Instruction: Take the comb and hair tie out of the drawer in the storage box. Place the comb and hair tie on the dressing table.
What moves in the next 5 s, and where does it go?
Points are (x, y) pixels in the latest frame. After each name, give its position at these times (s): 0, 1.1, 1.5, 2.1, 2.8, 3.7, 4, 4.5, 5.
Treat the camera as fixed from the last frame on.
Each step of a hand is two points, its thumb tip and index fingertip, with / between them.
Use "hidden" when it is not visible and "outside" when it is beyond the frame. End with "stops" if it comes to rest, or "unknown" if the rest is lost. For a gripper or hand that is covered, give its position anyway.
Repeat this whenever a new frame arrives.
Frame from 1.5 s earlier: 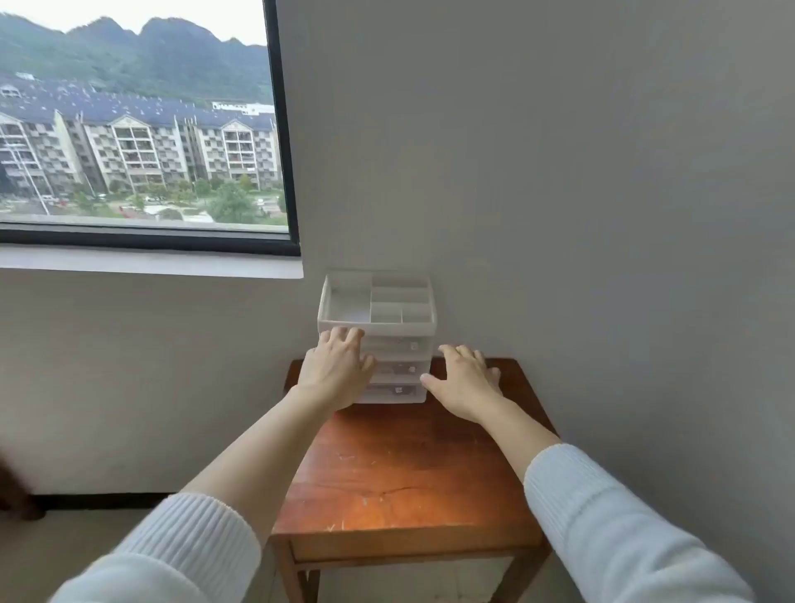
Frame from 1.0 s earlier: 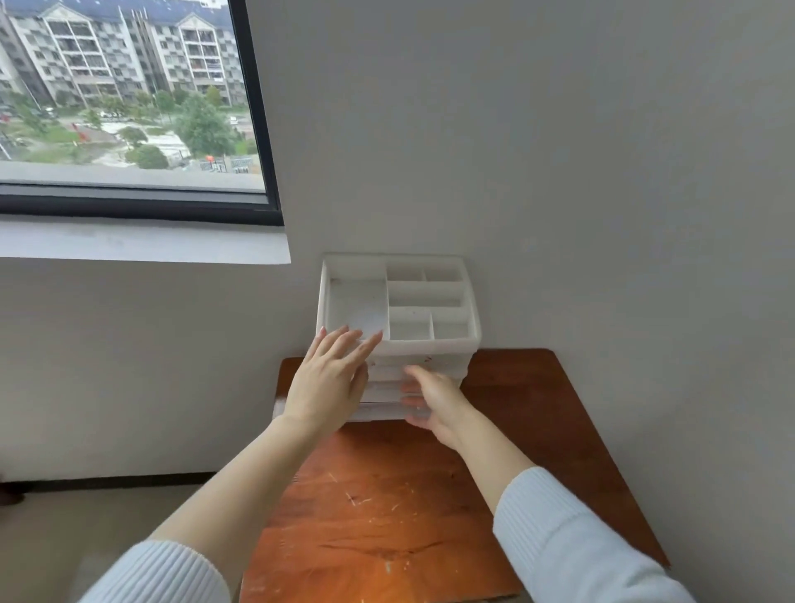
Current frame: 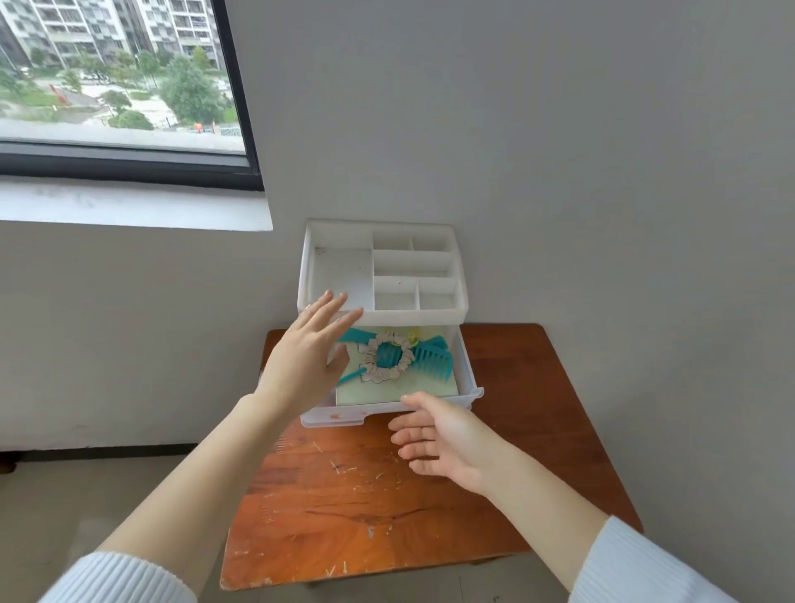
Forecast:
pair of teal combs: (404, 354) (390, 371) (400, 369) (399, 364) (394, 354) outside hidden hidden hidden
beige scrunchie hair tie: (386, 357) (392, 374) (436, 319) (447, 368) (450, 347) outside hidden hidden hidden
left hand: (342, 344)/(359, 309) (362, 360)/(366, 341) (365, 353)/(370, 342) (375, 351)/(382, 334) (369, 341)/(379, 337) outside unknown
right hand: (401, 401)/(386, 428) (407, 377)/(422, 375) (444, 318)/(451, 325) (456, 359)/(459, 368) (458, 331)/(458, 340) outside unknown

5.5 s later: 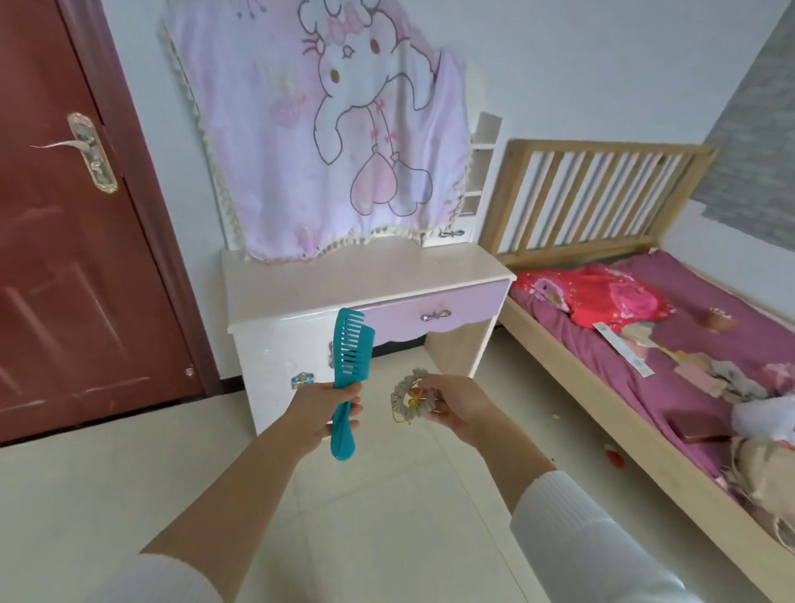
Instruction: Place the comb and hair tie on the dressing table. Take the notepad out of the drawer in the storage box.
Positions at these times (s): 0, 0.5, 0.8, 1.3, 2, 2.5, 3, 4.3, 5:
pair of teal combs: (348, 378) (323, 272) (323, 263) (324, 265) (314, 269) (314, 269) hidden hidden hidden
beige scrunchie hair tie: (412, 397) (360, 267) (352, 256) (349, 268) (346, 269) (346, 269) hidden hidden hidden
left hand: (361, 390)/(359, 390) (332, 280)/(330, 282) (332, 269)/(328, 270) (326, 268)/(328, 274) (312, 277)/(302, 283) (386, 276)/(390, 276) (638, 543)/(665, 555) unknown
right hand: (417, 386)/(416, 384) (363, 265)/(363, 265) (354, 255)/(354, 256) (353, 268)/(352, 270) (351, 264)/(362, 263) (404, 281)/(418, 283) outside unknown

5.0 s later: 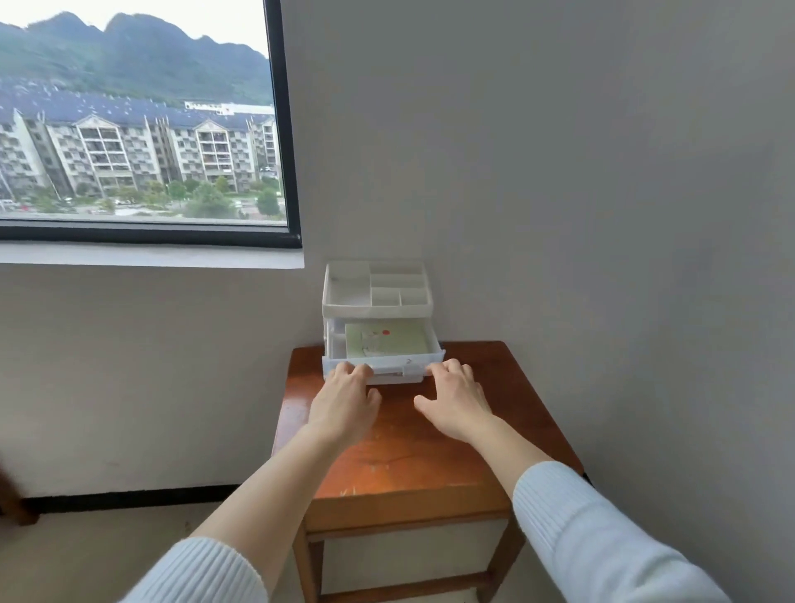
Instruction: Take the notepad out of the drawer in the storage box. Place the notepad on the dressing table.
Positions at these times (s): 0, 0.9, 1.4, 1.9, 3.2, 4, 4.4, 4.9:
light green cartoon notepad: (386, 338) (384, 343) (384, 340) (382, 335) (379, 329) (243, 588) hidden hidden
left hand: (371, 384)/(368, 367) (366, 340)/(361, 340) (379, 336)/(353, 333) (343, 320)/(340, 314) (347, 334)/(347, 336) outside unknown
right hand: (417, 394)/(427, 370) (406, 346)/(421, 350) (400, 345)/(419, 347) (408, 337)/(424, 344) (411, 331)/(415, 336) (295, 528)/(300, 532) unknown

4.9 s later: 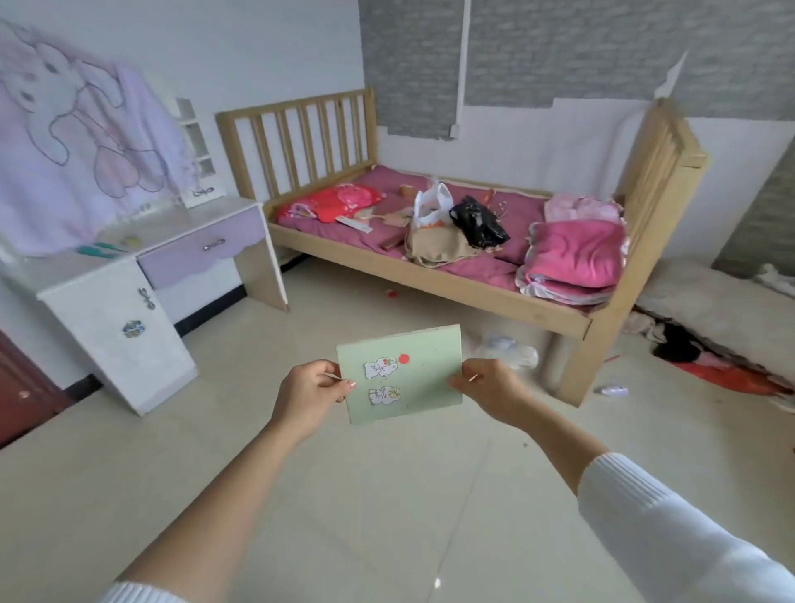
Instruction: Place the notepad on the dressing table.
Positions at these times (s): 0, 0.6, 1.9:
light green cartoon notepad: (401, 373) (230, 243) (168, 206)
left hand: (353, 385)/(348, 384) (198, 257)/(193, 252) (159, 218)/(158, 220)
right hand: (452, 381)/(468, 392) (264, 233)/(267, 241) (184, 206)/(180, 203)

